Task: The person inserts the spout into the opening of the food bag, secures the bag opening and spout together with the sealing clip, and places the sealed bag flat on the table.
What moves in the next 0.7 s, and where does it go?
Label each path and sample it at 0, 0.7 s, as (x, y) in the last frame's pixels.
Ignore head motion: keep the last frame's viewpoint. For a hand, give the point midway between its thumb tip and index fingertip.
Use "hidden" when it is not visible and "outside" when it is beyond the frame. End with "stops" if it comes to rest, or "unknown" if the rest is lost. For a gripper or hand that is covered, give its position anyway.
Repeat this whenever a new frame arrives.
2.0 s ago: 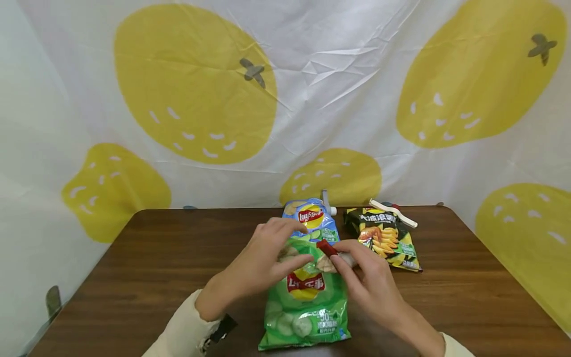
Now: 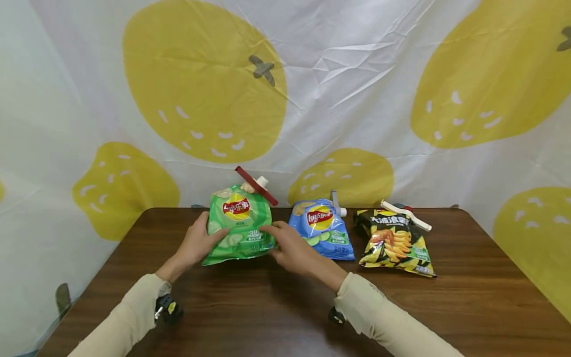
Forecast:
green Lay's chip bag: (239, 225) (252, 230)
red sealing clip with white spout: (257, 185) (271, 201)
right hand: (270, 236) (290, 245)

